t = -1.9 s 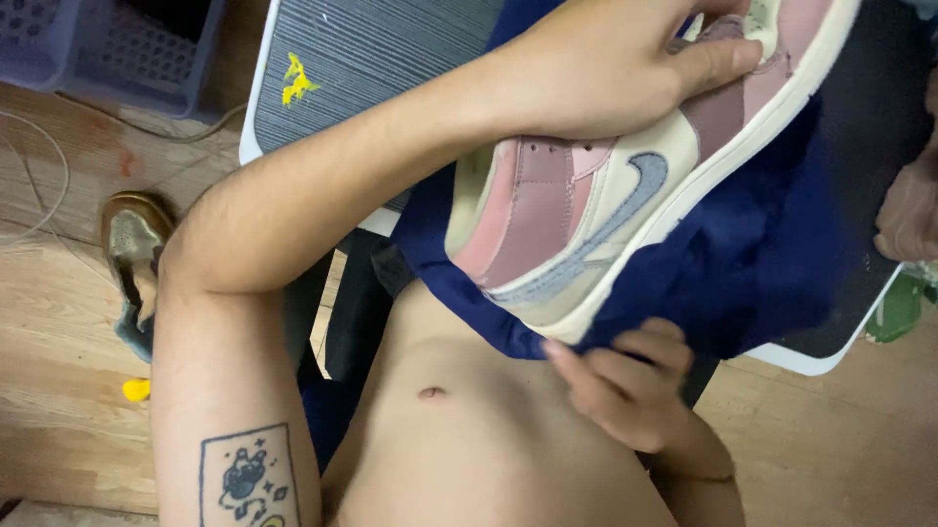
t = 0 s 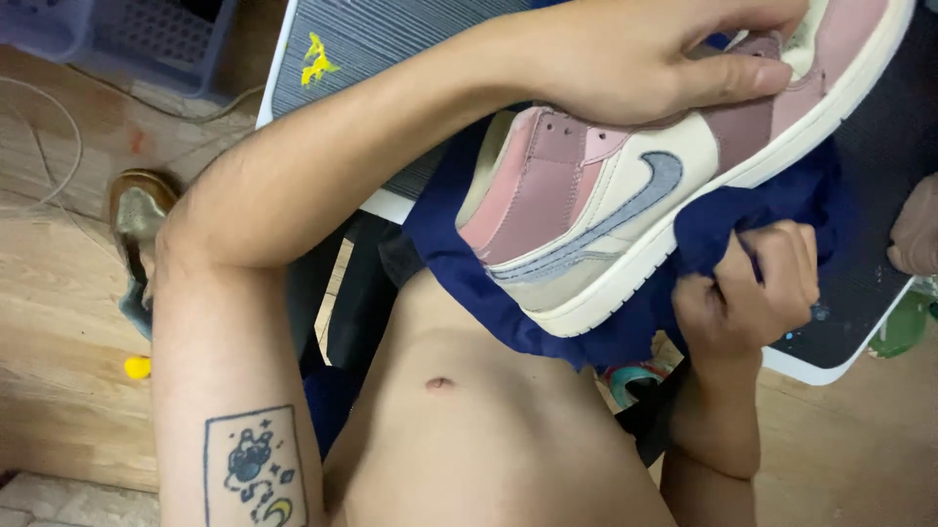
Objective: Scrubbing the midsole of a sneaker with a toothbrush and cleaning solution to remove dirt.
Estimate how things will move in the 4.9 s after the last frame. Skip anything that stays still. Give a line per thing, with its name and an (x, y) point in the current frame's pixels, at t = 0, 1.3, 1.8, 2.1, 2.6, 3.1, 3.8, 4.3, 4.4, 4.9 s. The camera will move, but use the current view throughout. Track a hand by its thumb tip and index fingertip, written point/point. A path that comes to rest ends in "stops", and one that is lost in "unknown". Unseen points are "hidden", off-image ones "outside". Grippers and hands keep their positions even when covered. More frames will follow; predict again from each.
pink and cream high-top sneaker: (674, 168) (677, 178) (753, 125) (779, 113) (749, 82) (744, 90) (649, 204) (554, 182) stops
navy blue cloth: (703, 256) (671, 270) (692, 286) (686, 292) (674, 300) (683, 271) (747, 212) (664, 227) (678, 229) (671, 233)
left hand: (787, 75)/(738, 71) (783, 151)/(756, 101) outside outside outside outside (589, 296)/(604, 298) (423, 174)/(446, 111) (460, 144)/(447, 41) (533, 110)/(543, 50)
right hand: (733, 276)/(715, 244) (742, 260)/(734, 233) (745, 255)/(741, 220) (748, 256)/(749, 217) (754, 248)/(766, 208) (750, 246)/(758, 211) (741, 230)/(741, 209) (797, 220)/(836, 156) (843, 206)/(910, 115) outside

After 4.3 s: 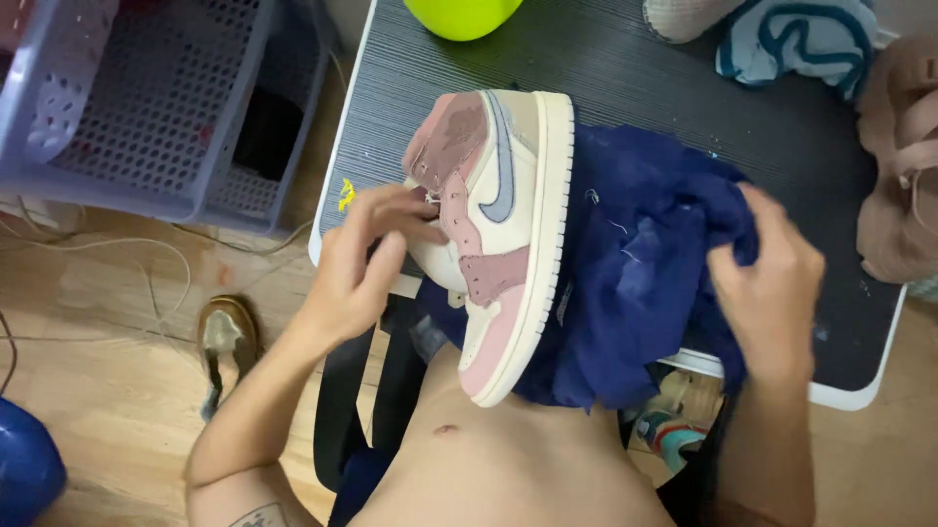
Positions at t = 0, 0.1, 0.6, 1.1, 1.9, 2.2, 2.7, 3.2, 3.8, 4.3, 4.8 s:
pink and cream high-top sneaker: (501, 234) (499, 233) (504, 237) (505, 256) stops
blue and white toothbrush: hidden hidden outside outside (611, 35) (625, 36) (664, 209) (671, 184) (634, 231) (674, 185) (669, 195)
left hand: (408, 241)/(421, 201) (433, 220)/(418, 160) (477, 191)/(486, 154) (528, 225)/(523, 160) (517, 212)/(524, 170) (517, 212)/(522, 171) (517, 210)/(521, 170) (519, 208)/(522, 173) (519, 208)/(520, 167) (519, 207)/(520, 171) (516, 207)/(518, 179)
right hand: (734, 240)/(741, 186) (758, 222)/(771, 147) (504, 16)/outside outside (613, 43)/(634, 40) (614, 54)/(627, 37) (666, 198)/(673, 184) (690, 137)/(710, 190) (666, 163)/(687, 206) (696, 139)/(717, 191) (696, 151)/(712, 206)

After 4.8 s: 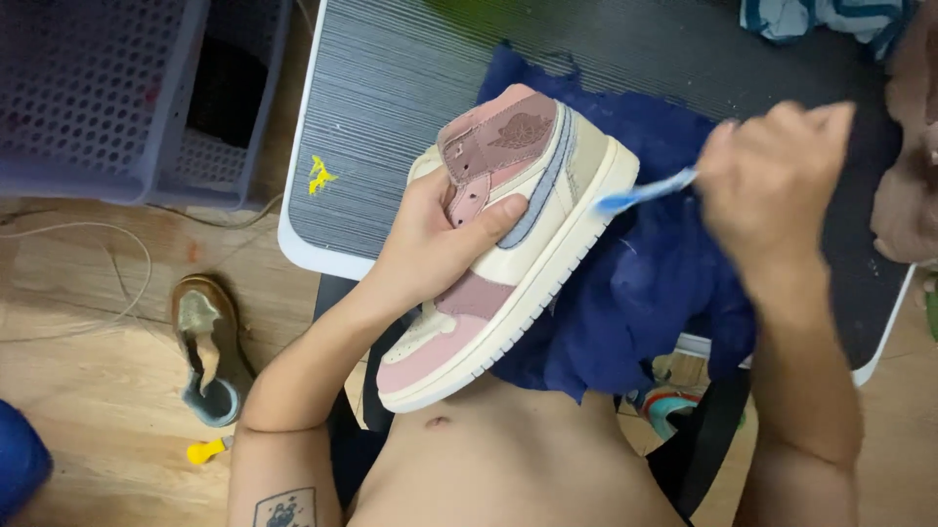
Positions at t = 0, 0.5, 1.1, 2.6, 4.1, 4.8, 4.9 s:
blue and white toothbrush: (686, 177) (596, 298) (626, 279) (650, 303) (688, 172) (681, 189) (701, 140)
left hand: (518, 198)/(519, 160) (512, 193)/(511, 147) (513, 195)/(516, 155) (514, 194)/(515, 150) stops
right hand: (721, 127)/(733, 191) (641, 230)/(664, 272) (675, 233)/(685, 284) (700, 287)/(704, 334) (719, 129)/(735, 186) (716, 140)/(729, 198) (738, 115)/(745, 170)

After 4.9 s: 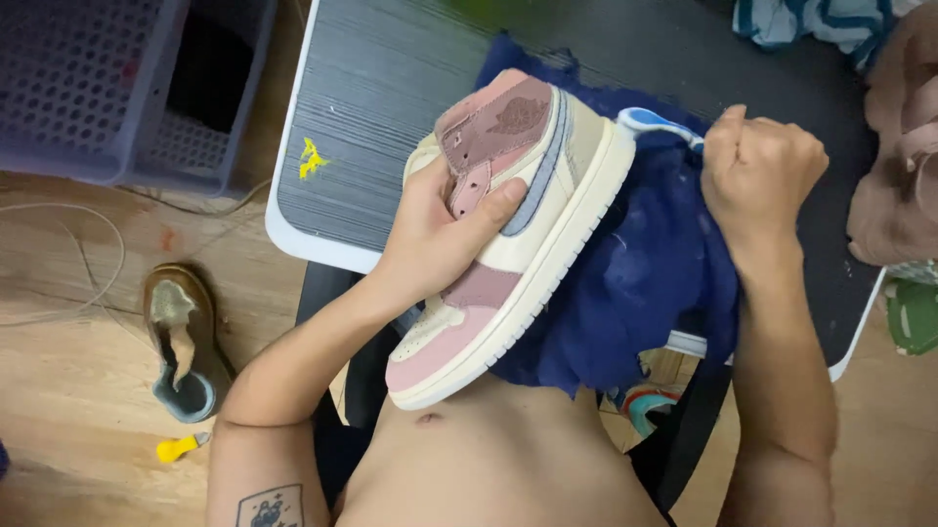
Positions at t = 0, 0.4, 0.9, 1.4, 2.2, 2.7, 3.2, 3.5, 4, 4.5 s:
blue and white toothbrush: (692, 139) (678, 167) (680, 154) (690, 150) (685, 156) (657, 204) (689, 169) (691, 177) (647, 236) (646, 238)
right hand: (728, 116)/(732, 170) (718, 129)/(719, 184) (718, 127)/(720, 179) (721, 127)/(724, 177) (720, 128)/(728, 180) (707, 148)/(715, 201) (735, 137)/(733, 194) (733, 149)/(729, 205) (700, 189)/(706, 250) (701, 188)/(714, 242)

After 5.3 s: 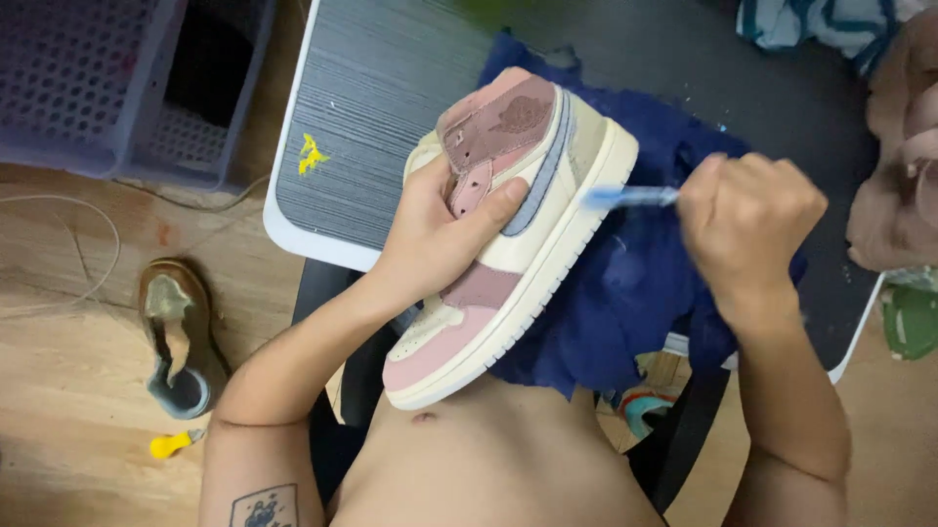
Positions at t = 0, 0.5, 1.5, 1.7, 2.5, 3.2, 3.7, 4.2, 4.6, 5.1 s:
blue and white toothbrush: (667, 196) (623, 254) (673, 188) (632, 245) (695, 173) (688, 173) (647, 234) (661, 220) (597, 307) (648, 236)
right hand: (703, 168)/(713, 222) (691, 192)/(706, 255) (711, 160)/(719, 210) (692, 184)/(705, 239) (732, 147)/(737, 208) (736, 142)/(735, 204) (693, 186)/(705, 236) (702, 180)/(714, 230) (655, 247)/(672, 296) (681, 216)/(689, 265)

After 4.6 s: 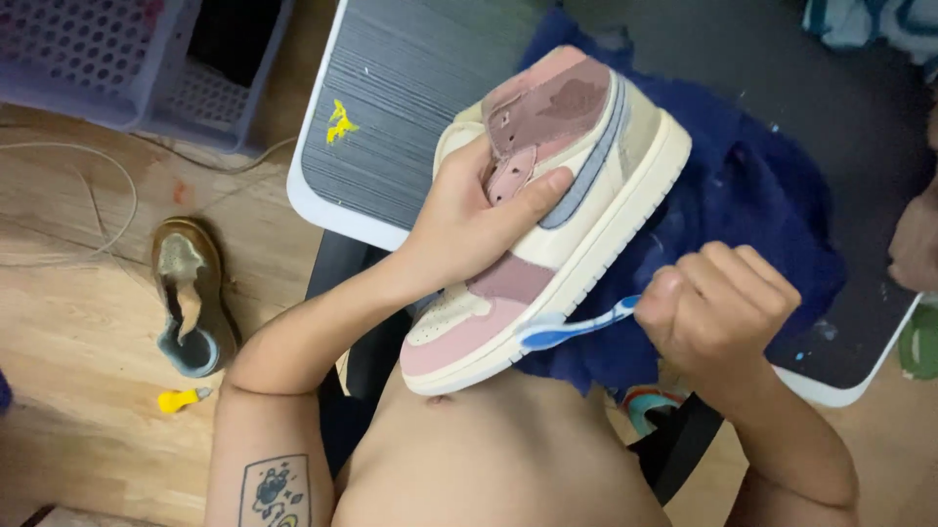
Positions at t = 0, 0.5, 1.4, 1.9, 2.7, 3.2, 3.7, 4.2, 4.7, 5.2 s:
blue and white toothbrush: (621, 309) (681, 240) (572, 348) (645, 307) (654, 312) (586, 345) (671, 287) (582, 350) (674, 285) (629, 322)
right hand: (690, 252)/(701, 305) (720, 223)/(722, 274) (640, 301)/(643, 337) (689, 272)/(684, 320) (712, 293)/(708, 336) (664, 296)/(670, 350) (733, 277)/(721, 314) (660, 306)/(669, 347) (731, 258)/(717, 315) (700, 278)/(703, 331)

